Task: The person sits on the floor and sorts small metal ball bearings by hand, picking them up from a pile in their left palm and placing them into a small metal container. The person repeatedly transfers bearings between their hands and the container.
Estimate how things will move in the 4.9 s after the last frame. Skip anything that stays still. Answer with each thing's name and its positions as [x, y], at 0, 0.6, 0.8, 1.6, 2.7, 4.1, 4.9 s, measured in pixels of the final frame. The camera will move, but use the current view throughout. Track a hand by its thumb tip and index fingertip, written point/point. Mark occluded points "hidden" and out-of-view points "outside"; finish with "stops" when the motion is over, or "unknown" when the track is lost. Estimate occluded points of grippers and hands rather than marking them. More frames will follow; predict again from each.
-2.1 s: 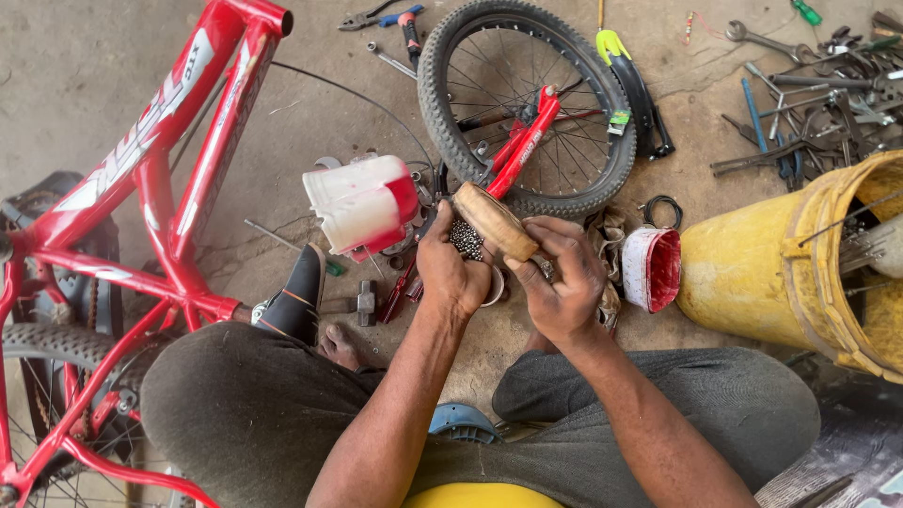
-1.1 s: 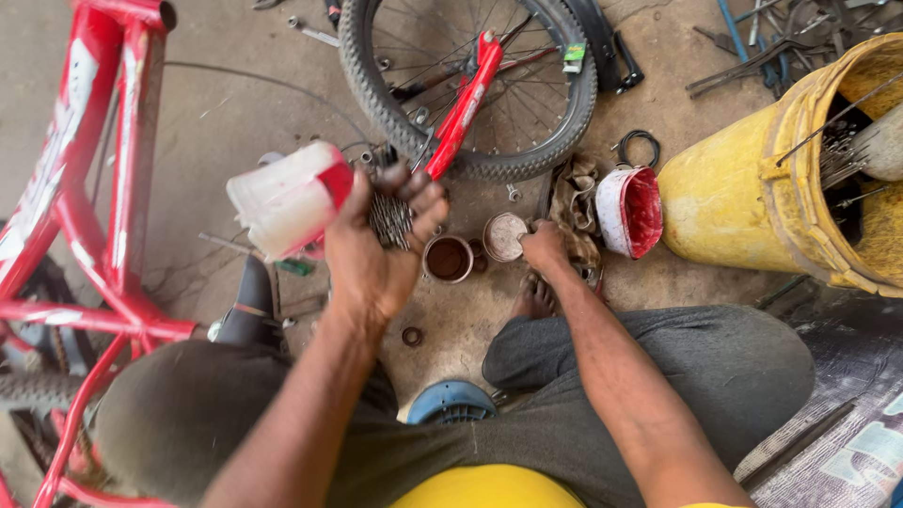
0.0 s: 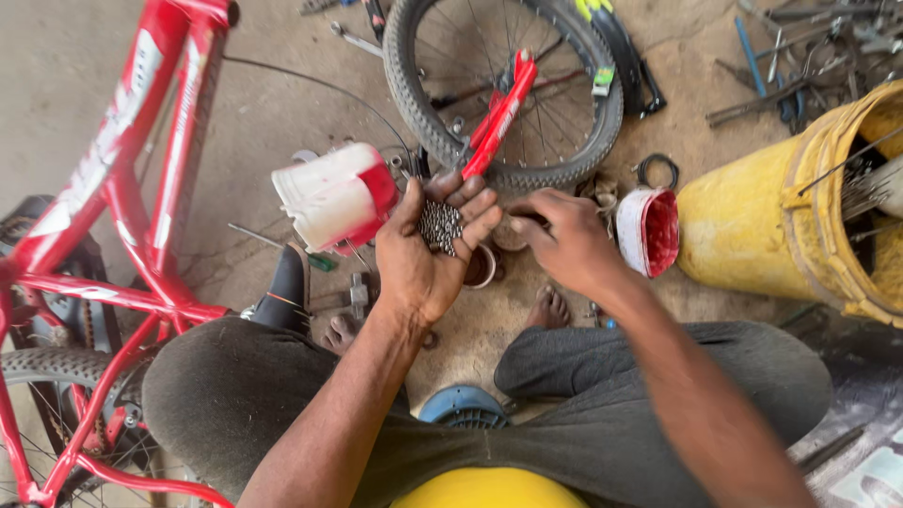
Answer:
small cylindrical container: [480, 265] [477, 261] [479, 267] [465, 293] [494, 244] [473, 275] hidden
pile of steel ball bearings: [440, 226] [440, 227] [442, 231] hidden hidden [419, 225] [457, 252]
left hand: [405, 184]/[454, 181] [406, 185]/[452, 182] [411, 193]/[453, 189] [411, 204]/[459, 206] [451, 233]/[477, 212] [383, 185]/[424, 187] [423, 212]/[475, 202]
right hand: [519, 225]/[520, 212] [494, 286]/[480, 261] [490, 282]/[487, 269] [526, 289]/[505, 282] [557, 245]/[519, 250] [489, 297]/[481, 290] [504, 259]/[493, 246]

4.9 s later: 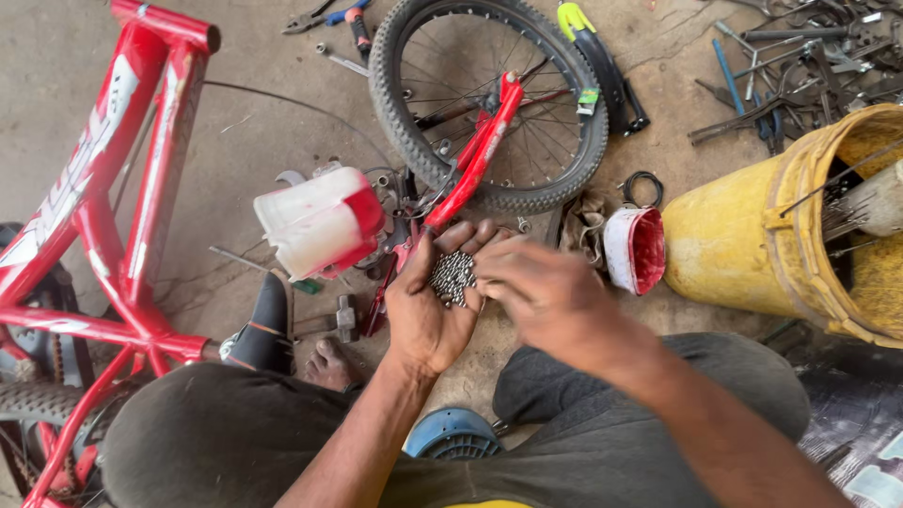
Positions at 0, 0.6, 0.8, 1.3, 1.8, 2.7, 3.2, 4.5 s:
pile of steel ball bearings: [451, 277] [450, 286] [450, 289] [449, 295] [438, 281] [432, 285] [428, 283] [406, 268]
few steel ball bearings: hidden hidden hidden [477, 289] [475, 289] [478, 321] [475, 321] [471, 326]
left hand: [418, 237]/[469, 226] [425, 275]/[467, 258] [431, 272]/[469, 261] [425, 259]/[460, 254] [410, 252]/[450, 246] [397, 259]/[437, 252] [388, 255]/[429, 250] [361, 242]/[400, 234]
right hand: [499, 286]/[489, 273] [477, 331]/[455, 303] [471, 323]/[460, 303] [489, 281]/[469, 272] [495, 253]/[457, 272] [507, 270]/[457, 296] [501, 280]/[455, 298] [478, 283]/[450, 296]

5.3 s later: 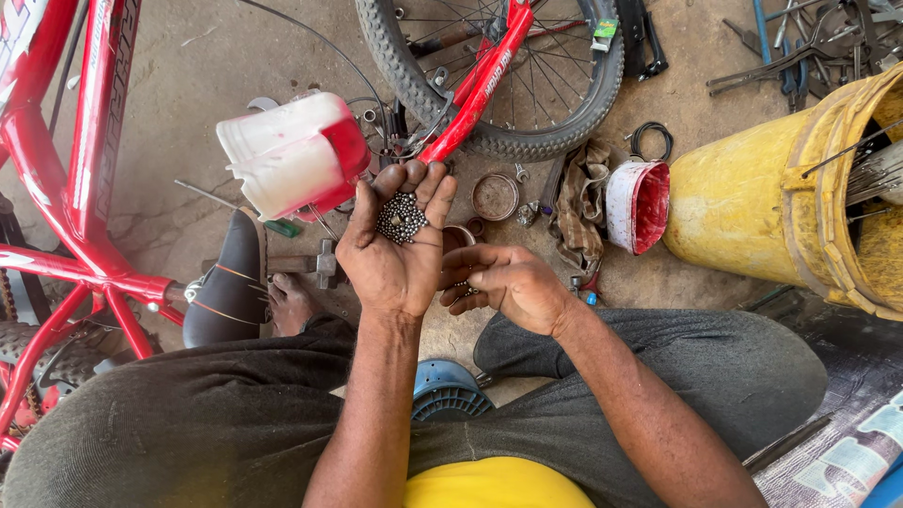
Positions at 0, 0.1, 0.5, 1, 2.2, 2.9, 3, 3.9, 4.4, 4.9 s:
pile of steel ball bearings: [401, 217] [403, 218] [406, 218] [405, 220] [398, 218] [393, 218] [394, 217] [411, 214] [419, 212] [422, 212]
few steel ball bearings: [464, 289] [469, 286] [471, 288] [473, 289] [476, 283] [480, 278] [477, 282] [489, 276] [492, 273] [499, 267]
left hand: [353, 186]/[397, 176] [354, 187]/[398, 177] [356, 186]/[401, 176] [357, 188]/[401, 176] [349, 187]/[392, 175] [342, 185]/[386, 176] [344, 185]/[387, 177] [360, 179]/[407, 171] [370, 178]/[415, 169] [375, 178]/[420, 169]
right hand: [475, 276]/[443, 261] [477, 264]/[445, 257] [474, 259]/[449, 256] [476, 271]/[456, 262] [480, 249]/[457, 264] [486, 246]/[460, 256] [475, 267]/[457, 258] [494, 239]/[466, 252] [485, 278]/[474, 258] [515, 225]/[482, 250]

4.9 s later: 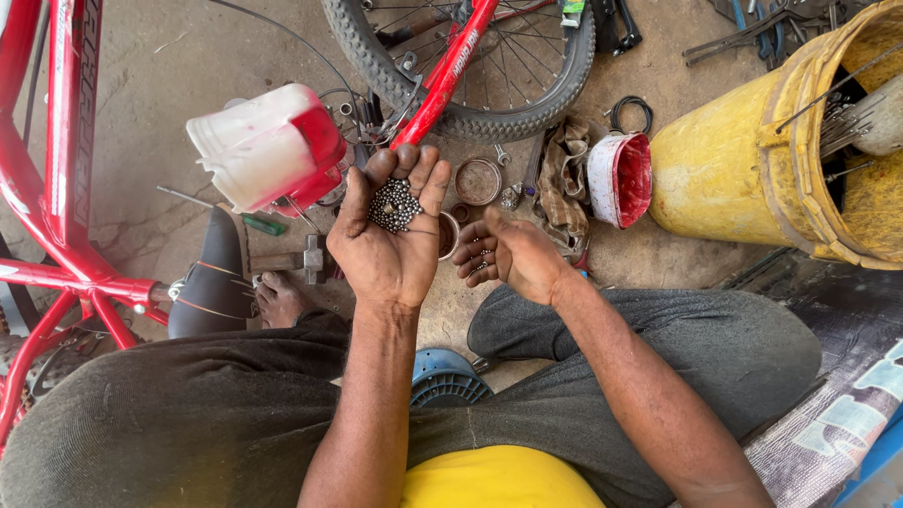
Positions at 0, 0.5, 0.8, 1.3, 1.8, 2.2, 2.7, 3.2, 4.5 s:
few steel ball bearings: [481, 257] [517, 222] [515, 213] [472, 232] [474, 239] [468, 241] [470, 232] stops
right hand: [493, 213]/[464, 242] [532, 178]/[503, 198] [534, 171]/[507, 181] [475, 209]/[454, 213] [483, 236]/[449, 217] [474, 219]/[451, 216] [469, 234]/[456, 216] [480, 200]/[454, 205] [473, 223]/[450, 204]

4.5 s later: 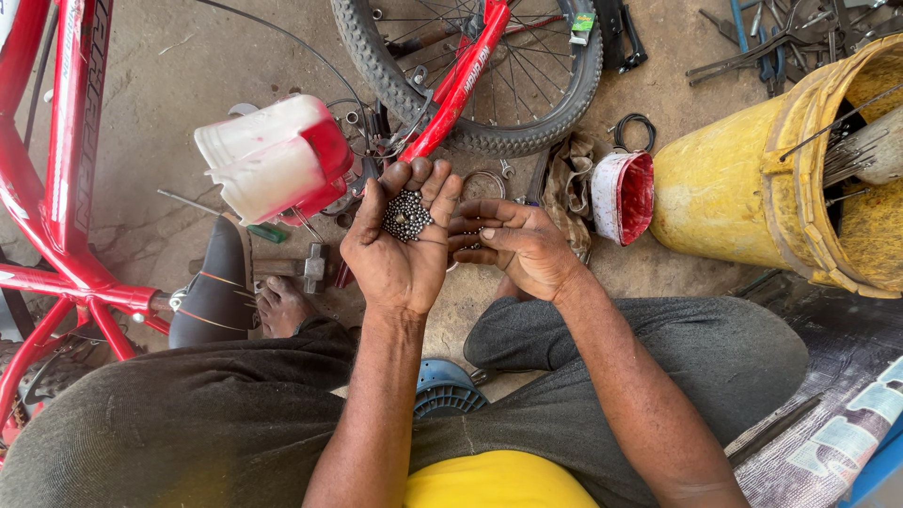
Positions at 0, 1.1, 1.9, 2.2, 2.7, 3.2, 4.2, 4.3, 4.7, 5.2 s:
few steel ball bearings: [478, 238] [482, 232] [482, 235] [481, 234] [484, 231] [496, 225] [495, 224] [479, 238] [487, 229] [467, 257]
right hand: [485, 230]/[461, 210] [491, 224]/[467, 209] [490, 231]/[465, 199] [490, 231]/[469, 202] [487, 227]/[467, 203] [509, 194]/[483, 195] [505, 199]/[480, 210] [489, 210]/[469, 221] [498, 237]/[467, 217] [467, 259]/[449, 246]

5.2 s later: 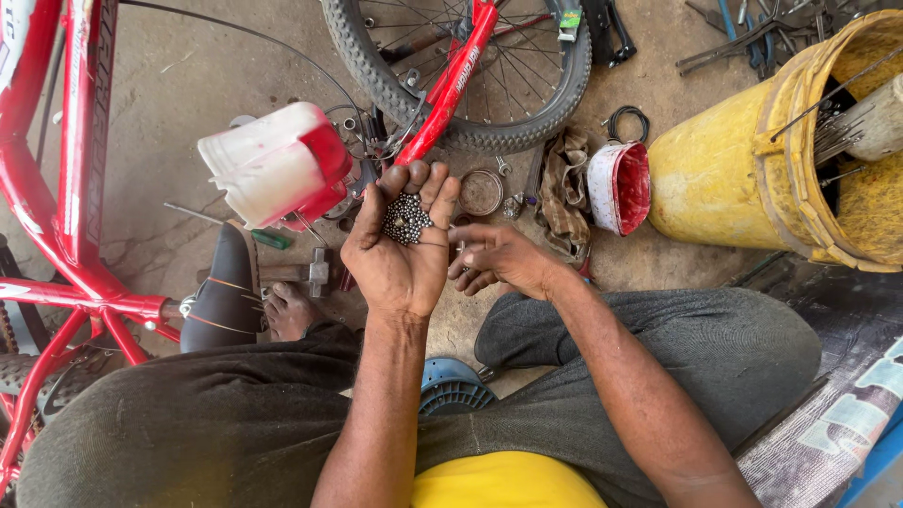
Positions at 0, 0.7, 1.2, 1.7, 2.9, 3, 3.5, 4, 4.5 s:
pile of steel ball bearings: [405, 219] [397, 220] [386, 217] [391, 216] [395, 220] [395, 220] [398, 221] stops
left hand: [363, 189]/[398, 180] [356, 191]/[390, 179] [342, 188]/[378, 176] [348, 189]/[381, 177] [355, 192]/[386, 179] [356, 193]/[387, 180] [358, 194]/[389, 181] [357, 191]/[388, 179] [351, 192]/[403, 176]
right hand: [464, 257]/[447, 245] [469, 243]/[448, 237] [493, 193]/[450, 223] [481, 227]/[452, 219] [476, 217]/[457, 215] [482, 207]/[459, 213] [499, 188]/[459, 215] [487, 230]/[459, 219] [481, 215]/[457, 216]

